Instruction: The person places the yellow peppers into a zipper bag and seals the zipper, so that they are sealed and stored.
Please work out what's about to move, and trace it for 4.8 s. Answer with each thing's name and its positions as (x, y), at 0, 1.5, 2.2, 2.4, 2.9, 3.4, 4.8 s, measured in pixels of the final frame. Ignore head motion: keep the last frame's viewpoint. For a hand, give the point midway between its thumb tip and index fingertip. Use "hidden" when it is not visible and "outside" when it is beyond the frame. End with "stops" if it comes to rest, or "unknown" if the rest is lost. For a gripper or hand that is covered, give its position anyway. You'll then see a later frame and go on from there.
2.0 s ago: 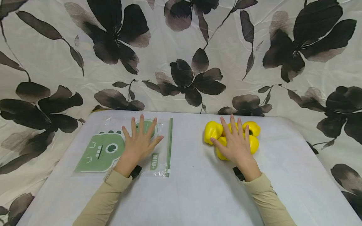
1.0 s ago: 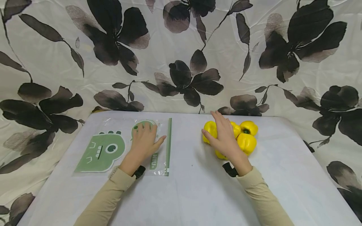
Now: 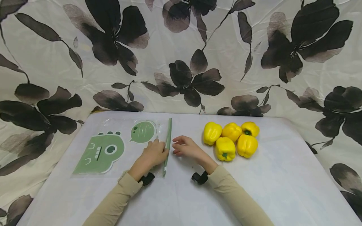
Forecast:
yellow bell pepper: (212, 133) (212, 133) (212, 133) (212, 133) (208, 134) (199, 139) (169, 135)
right hand: (168, 143) (164, 147) (198, 118) (206, 121) (205, 131) (195, 138) (167, 135)

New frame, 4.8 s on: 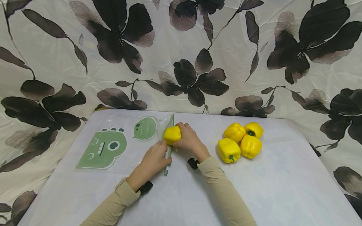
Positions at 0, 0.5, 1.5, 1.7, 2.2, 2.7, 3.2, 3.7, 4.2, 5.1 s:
yellow bell pepper: (173, 134) (170, 131) (166, 129) (165, 128) (164, 128) stops
yellow bell pepper: (228, 151) (228, 151) (228, 151) (228, 151) (228, 151) (228, 151) (228, 151) (228, 149) (223, 143) (185, 127)
right hand: (170, 134) (167, 131) (167, 129) (166, 128) (165, 127) (181, 126) (222, 140) (224, 148) (218, 141) (182, 127)

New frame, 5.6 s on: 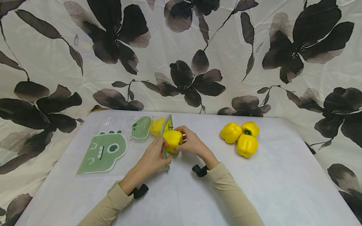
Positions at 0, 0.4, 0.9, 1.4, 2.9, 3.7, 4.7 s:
yellow bell pepper: (173, 141) (168, 141) (164, 139) (164, 139) (154, 139) (150, 138) (150, 138)
right hand: (170, 139) (165, 140) (163, 139) (164, 139) (159, 141) (183, 126) (221, 129)

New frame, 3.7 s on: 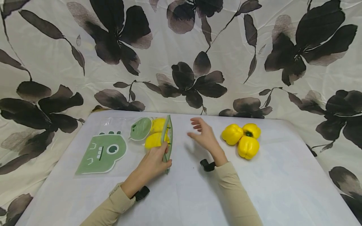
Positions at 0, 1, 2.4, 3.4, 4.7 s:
yellow bell pepper: (232, 134) (228, 135) (218, 131) (192, 127) (166, 142)
right hand: (184, 127) (223, 130) (211, 131) (186, 128) (166, 142)

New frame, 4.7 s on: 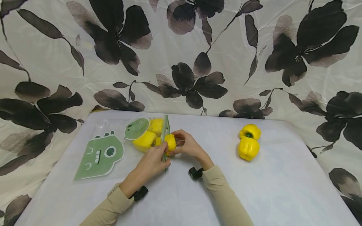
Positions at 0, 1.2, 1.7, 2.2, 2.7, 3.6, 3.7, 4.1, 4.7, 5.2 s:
yellow bell pepper: (166, 143) (155, 142) stops
yellow bell pepper: (249, 149) (249, 149) (249, 149) (249, 149) (249, 149) (239, 157) (238, 157) (223, 148) (189, 131) (175, 130)
right hand: (165, 143) (161, 143) (178, 138) (238, 130) (246, 146) (231, 156) (229, 156) (216, 147) (184, 131) (171, 130)

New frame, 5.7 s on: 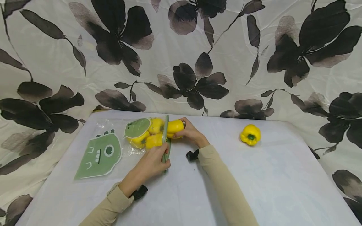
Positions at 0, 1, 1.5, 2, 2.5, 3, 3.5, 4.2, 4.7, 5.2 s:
yellow bell pepper: (175, 129) (172, 128) (170, 129) (167, 130) (164, 129) (160, 128) stops
yellow bell pepper: (251, 135) (251, 135) (251, 135) (251, 135) (251, 135) (251, 135) (251, 135) (249, 134) (250, 133) (241, 130)
right hand: (171, 128) (168, 126) (167, 127) (169, 128) (167, 128) (163, 127) (181, 122) (245, 128) (245, 134) (236, 129)

